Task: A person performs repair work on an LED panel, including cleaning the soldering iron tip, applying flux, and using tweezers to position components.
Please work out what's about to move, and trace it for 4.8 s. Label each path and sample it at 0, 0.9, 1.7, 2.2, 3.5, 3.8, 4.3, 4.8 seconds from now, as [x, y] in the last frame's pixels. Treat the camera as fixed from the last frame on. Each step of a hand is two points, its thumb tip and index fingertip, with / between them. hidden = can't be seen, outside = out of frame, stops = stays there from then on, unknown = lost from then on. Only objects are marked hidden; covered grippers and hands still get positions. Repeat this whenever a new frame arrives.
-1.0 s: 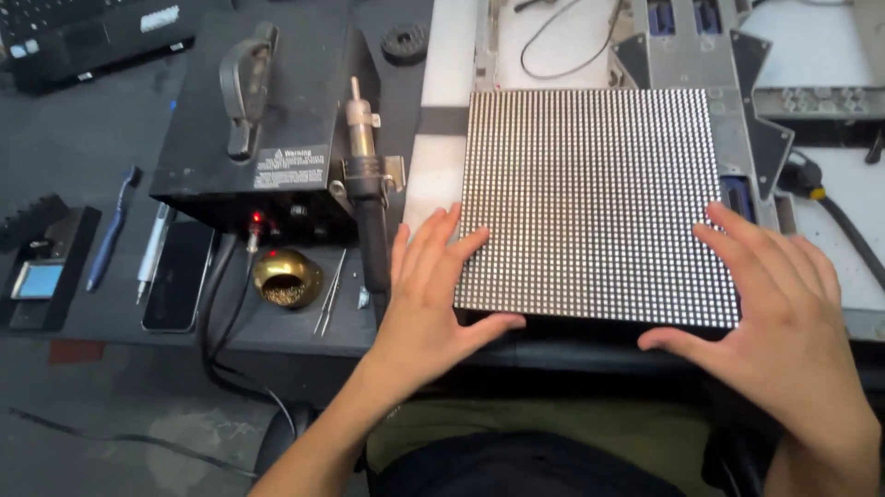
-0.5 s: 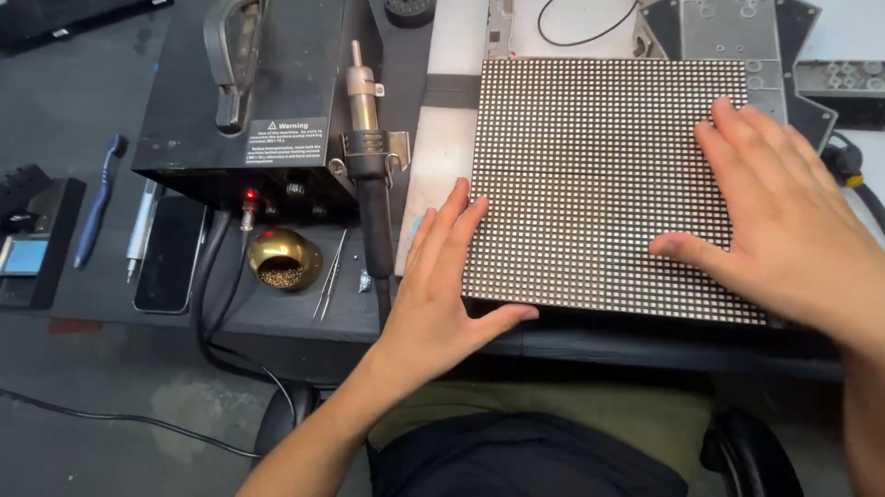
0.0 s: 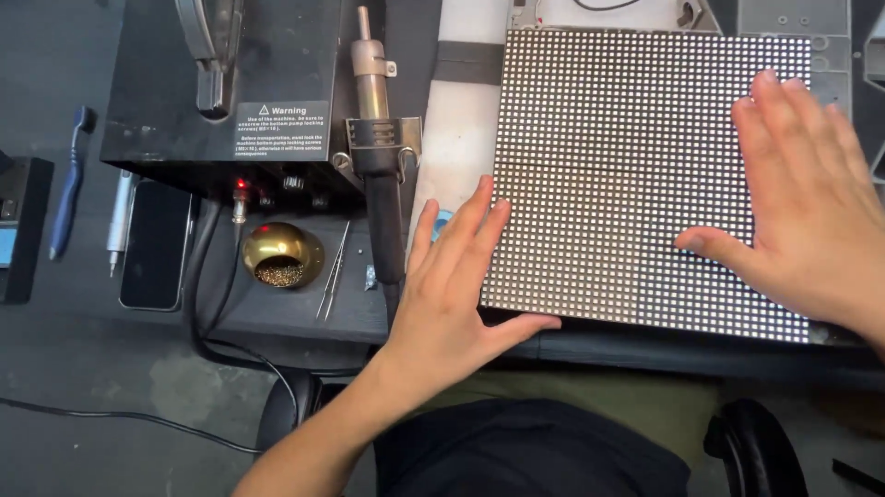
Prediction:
square LED panel module: [650, 179] [683, 186] [688, 200] [688, 200] [667, 196] [664, 194] [675, 201] [675, 199]
gray metal LED cabinet frame: [802, 28] [802, 28] [802, 28] [802, 28] [802, 45] stops
left hand: [559, 324]/[503, 203] [588, 325]/[551, 210] outside/[708, 489] [807, 444]/[789, 370] [824, 489]/[756, 439] [772, 452]/[752, 428] [668, 465]/[645, 443] [643, 413]/[642, 408]
right hand: [684, 236]/[739, 98] [751, 359]/[842, 232] outside outside/[881, 379] outside outside outside outside

